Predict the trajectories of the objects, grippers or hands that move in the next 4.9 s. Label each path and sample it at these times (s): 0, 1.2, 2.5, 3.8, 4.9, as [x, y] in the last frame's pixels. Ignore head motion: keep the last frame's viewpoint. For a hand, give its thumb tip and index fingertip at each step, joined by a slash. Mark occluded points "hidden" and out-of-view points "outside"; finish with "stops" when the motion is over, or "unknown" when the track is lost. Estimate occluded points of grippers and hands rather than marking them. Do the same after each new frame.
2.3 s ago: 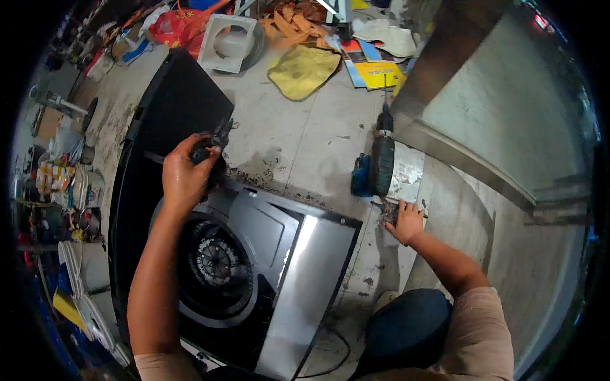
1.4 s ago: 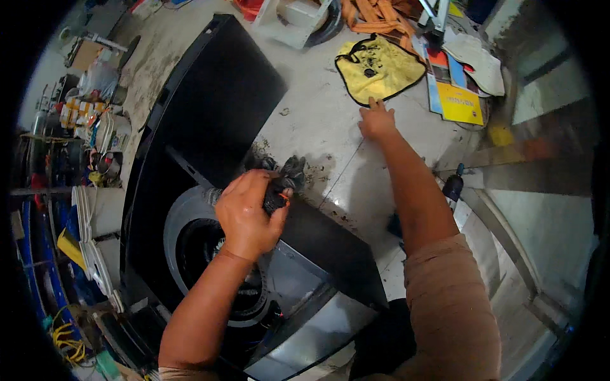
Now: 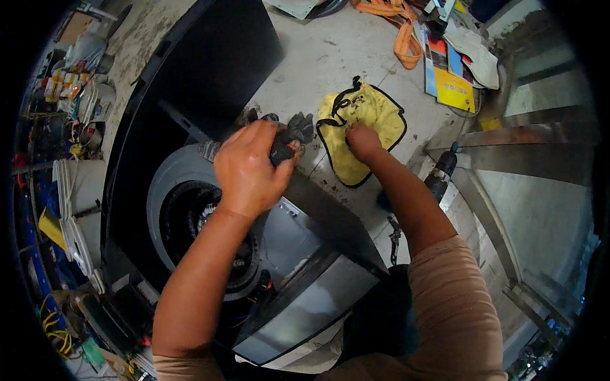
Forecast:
dark work glove with orange cuff: [285, 144] [288, 143] [286, 145] [291, 120] [273, 109]
left hand: [291, 147]/[279, 133] [291, 147]/[278, 132] [294, 146]/[281, 132] [292, 129]/[281, 106] [248, 100]/[243, 85]
right hand: [353, 141]/[352, 137] [355, 160]/[351, 155] [343, 144]/[345, 140] [456, 285]/[457, 277] outside

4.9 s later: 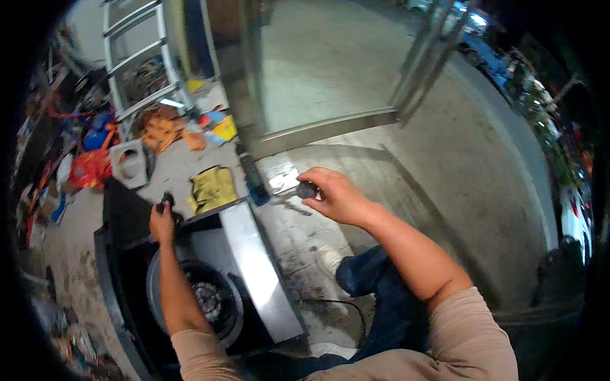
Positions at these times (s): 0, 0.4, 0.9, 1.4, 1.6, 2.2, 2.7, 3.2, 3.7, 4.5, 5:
dark work glove with orange cuff: [167, 204] [248, 215] [223, 234] [160, 310] [159, 340] [190, 341] stops
small round fan cap nut: [306, 190] [265, 203] [234, 216] [241, 219] [236, 248] [207, 296] [207, 297] [209, 297] [208, 295] [204, 299] [201, 306]
left hand: [155, 206]/[150, 208] [243, 214]/[233, 204] [205, 225]/[204, 219] [165, 307]/[155, 302] [167, 344]/[157, 339] [214, 339]/[213, 332] stops
right hand: [301, 201]/[295, 179] [263, 217]/[253, 180] [240, 232]/[223, 203] [246, 235]/[233, 216] [239, 260]/[231, 245] [208, 295]/[205, 292] [208, 295]/[205, 291] [209, 296]/[206, 294] [206, 293]/[201, 295] [206, 299]/[201, 299] [206, 305]/[204, 307]

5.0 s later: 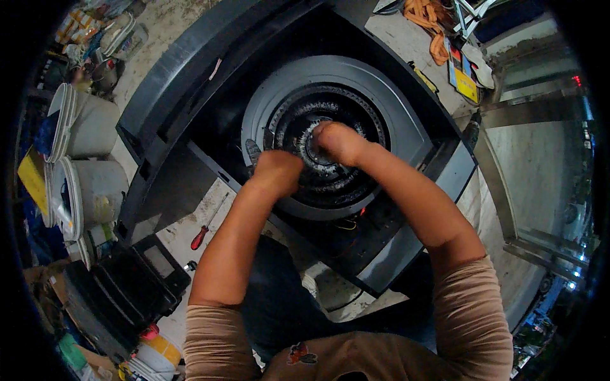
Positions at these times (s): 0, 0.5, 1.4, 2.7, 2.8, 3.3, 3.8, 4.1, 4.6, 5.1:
dark work glove with orange cuff: [254, 151] [254, 151] [256, 151] [257, 151] [256, 152] [315, 135] [331, 136] [277, 125] [330, 140] [319, 136]
dark work glove with orange cuff: hidden hidden hidden hidden hidden hidden [407, 146] [397, 137] [348, 182] [328, 184]
small round fan cap nut: [318, 143] [310, 148] [316, 150] [319, 145] [321, 145] [325, 146] [330, 146] [333, 147] hidden hidden
left hand: [291, 184]/[294, 174] [294, 184]/[293, 175] [292, 183]/[295, 176] [295, 187]/[292, 177] [295, 186]/[294, 177] [317, 113]/[321, 104] [319, 113]/[329, 124] [276, 110]/[272, 111] [336, 160]/[334, 135] [327, 152]/[319, 142]
right hand: [326, 148]/[318, 147] [325, 154]/[308, 144] [335, 159]/[312, 139] [325, 152]/[327, 149] [325, 147]/[329, 142] [362, 143]/[362, 115] [419, 133]/[411, 132] [404, 153]/[408, 141] [365, 189]/[361, 186] [352, 195]/[347, 188]

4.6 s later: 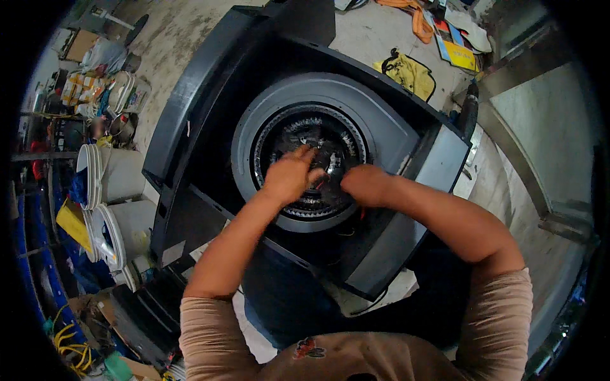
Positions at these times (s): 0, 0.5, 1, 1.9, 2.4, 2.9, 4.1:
dark work glove with orange cuff: [337, 190] [320, 195] [308, 194] [309, 208] [310, 188] [316, 206] [322, 205]
left hand: [319, 173]/[313, 149] [318, 164]/[309, 156] [312, 167]/[309, 158] [318, 169]/[307, 160] [309, 170]/[307, 161] [317, 169]/[309, 158] [322, 171]/[314, 156]
right hand: [355, 194]/[352, 192] [345, 201]/[339, 196] [327, 188]/[323, 187] [327, 213]/[325, 207] [326, 192]/[323, 190] [334, 204]/[331, 201] [343, 206]/[342, 201]

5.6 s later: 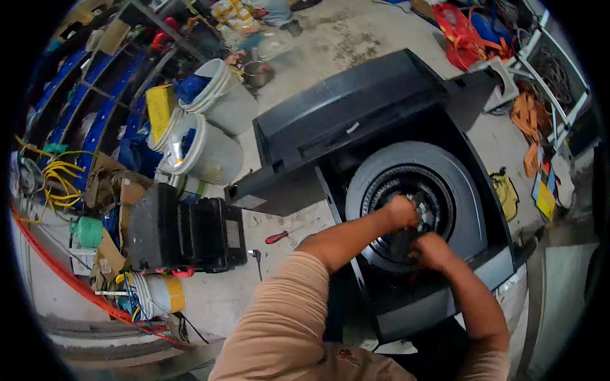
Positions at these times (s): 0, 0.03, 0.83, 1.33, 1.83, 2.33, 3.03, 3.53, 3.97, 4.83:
dark work glove with orange cuff: [417, 206] [416, 207] [404, 214] [397, 189] [412, 208] [411, 208] [411, 211] [407, 198] [256, 230] hidden
dark work glove with orange cuff: [403, 246] [405, 245] [472, 230] [429, 235] [409, 251] [398, 250] [390, 248] [416, 216] hidden hidden
left hand: [413, 223]/[411, 216] [414, 223]/[411, 217] [400, 234]/[390, 231] [390, 168]/[394, 174] [413, 219]/[414, 204] [416, 221]/[410, 207] [413, 225]/[413, 211] [399, 211]/[404, 181] [252, 237]/[247, 207] [367, 211]/[378, 192]
right hand: [411, 258]/[414, 251] [414, 257]/[417, 250] [472, 233]/[474, 233] [439, 248]/[439, 242] [421, 259]/[421, 254] [408, 261]/[409, 256] [401, 262]/[401, 256] [418, 207]/[407, 210] outside outside

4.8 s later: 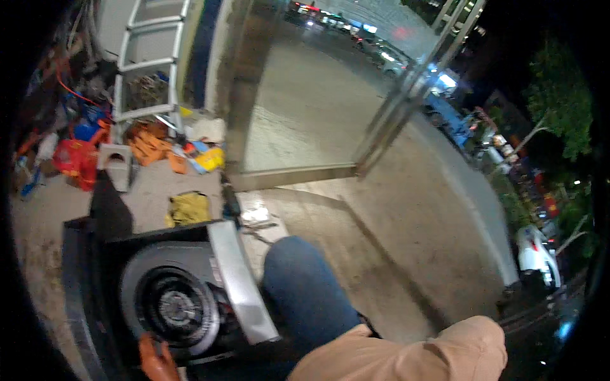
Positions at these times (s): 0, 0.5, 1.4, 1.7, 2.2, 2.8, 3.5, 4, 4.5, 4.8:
dark gray ring cover: [130, 173] [130, 173] [130, 173] [130, 173] [130, 173] [130, 173] [130, 173] [128, 174] [131, 169] [142, 156]
white square plastic vent adapter: [115, 166] [115, 166] [115, 166] [115, 166] [115, 166] [115, 166] [115, 166] [115, 166] [119, 166] [129, 158]
left hand: [161, 348]/[146, 335] [162, 338]/[149, 327] [166, 328]/[156, 320] [168, 311]/[158, 301] [102, 266]/[84, 257] [99, 242]/[84, 236] [98, 252]/[83, 240] [100, 249]/[83, 244] [100, 249]/[84, 238] [100, 240]/[85, 232]
right hand: [396, 347]/[393, 348] [412, 336]/[409, 338] [390, 334]/[388, 332] [392, 333]/[392, 333] [226, 188]/[223, 183] [147, 185]/[148, 186] [139, 174]/[141, 181] [133, 175]/[134, 180] [140, 162]/[140, 163] [148, 150]/[149, 149]

